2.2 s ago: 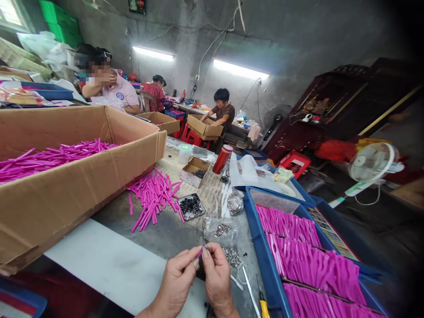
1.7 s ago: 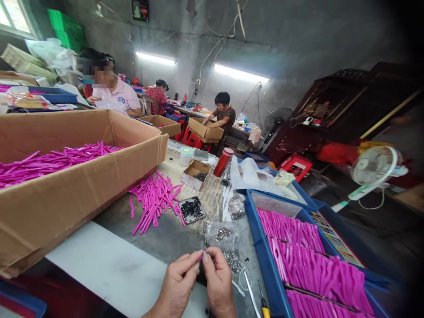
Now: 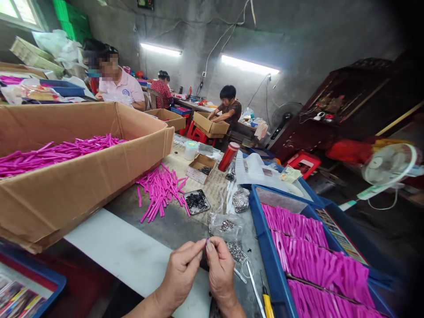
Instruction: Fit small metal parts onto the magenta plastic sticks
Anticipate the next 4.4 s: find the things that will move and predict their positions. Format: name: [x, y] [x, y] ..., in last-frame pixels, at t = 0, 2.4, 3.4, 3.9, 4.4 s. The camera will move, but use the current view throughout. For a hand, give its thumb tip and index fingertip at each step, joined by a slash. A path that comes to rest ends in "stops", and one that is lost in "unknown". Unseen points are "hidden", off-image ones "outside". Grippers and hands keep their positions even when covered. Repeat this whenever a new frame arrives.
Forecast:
magenta plastic stick: [206, 242] outside hidden hidden hidden
left hand: [202, 254]/[210, 243] outside [121, 224]/[128, 223] [134, 205]/[136, 207] [151, 240]/[146, 249]

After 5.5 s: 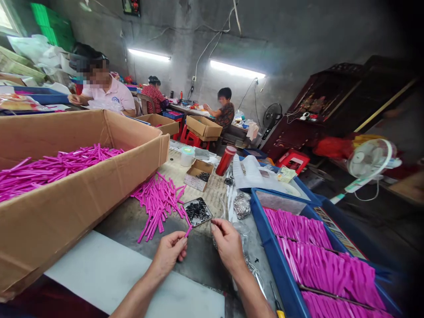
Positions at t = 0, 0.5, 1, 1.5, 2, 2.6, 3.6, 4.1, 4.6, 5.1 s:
magenta plastic stick: [187, 233] [186, 235] [186, 235] [186, 235] [186, 235] [186, 234] [180, 233] [179, 236] [173, 229] [175, 230]
left hand: [190, 238]/[188, 241] [187, 241]/[187, 245] [187, 241]/[186, 246] [186, 240]/[186, 247] [186, 241]/[187, 245] [186, 242]/[188, 245] [185, 238]/[188, 232] [185, 239]/[184, 240] [179, 232]/[175, 239] [181, 234]/[177, 241]
right hand: [213, 227]/[209, 224] [204, 217]/[201, 219] [201, 216]/[199, 219] [198, 217]/[196, 220] [199, 216]/[198, 219] [197, 217]/[195, 220] [189, 235]/[191, 236] [186, 239]/[190, 241] [182, 240]/[183, 241] [184, 238]/[185, 243]

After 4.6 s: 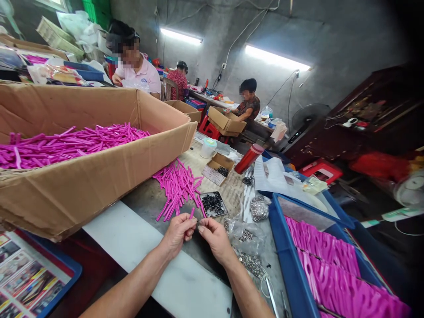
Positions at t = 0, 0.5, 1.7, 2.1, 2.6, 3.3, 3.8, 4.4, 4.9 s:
magenta plastic stick: [191, 215] [193, 216] [203, 225] [204, 226] [205, 228] stops
small black metal part: [198, 223] [200, 224] [210, 223] [210, 224] [209, 227] stops
left hand: [197, 219]/[192, 225] [200, 222]/[194, 226] [204, 229]/[206, 230] [203, 230]/[208, 231] [204, 230]/[210, 230] [205, 231]/[208, 238] [206, 232]/[208, 240] [204, 231]/[202, 245] [204, 231]/[200, 246]
right hand: [199, 227]/[199, 228] [201, 225]/[201, 230] [212, 226]/[212, 231] [213, 228]/[213, 233] [212, 228]/[214, 234] stops

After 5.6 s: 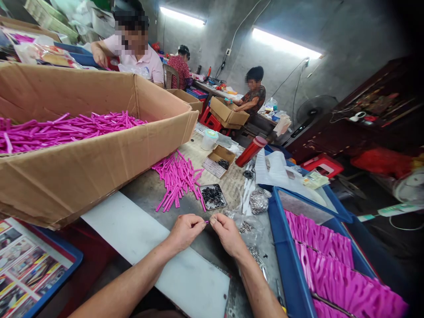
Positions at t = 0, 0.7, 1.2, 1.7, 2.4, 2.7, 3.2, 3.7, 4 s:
left hand: [203, 223]/[198, 235] [203, 223]/[201, 234] [205, 221]/[204, 230] stops
right hand: [212, 219]/[215, 228] [248, 219]/[244, 223] [245, 226]/[240, 228] [244, 224]/[240, 227] [230, 238]/[225, 243] [223, 244]/[218, 246] stops

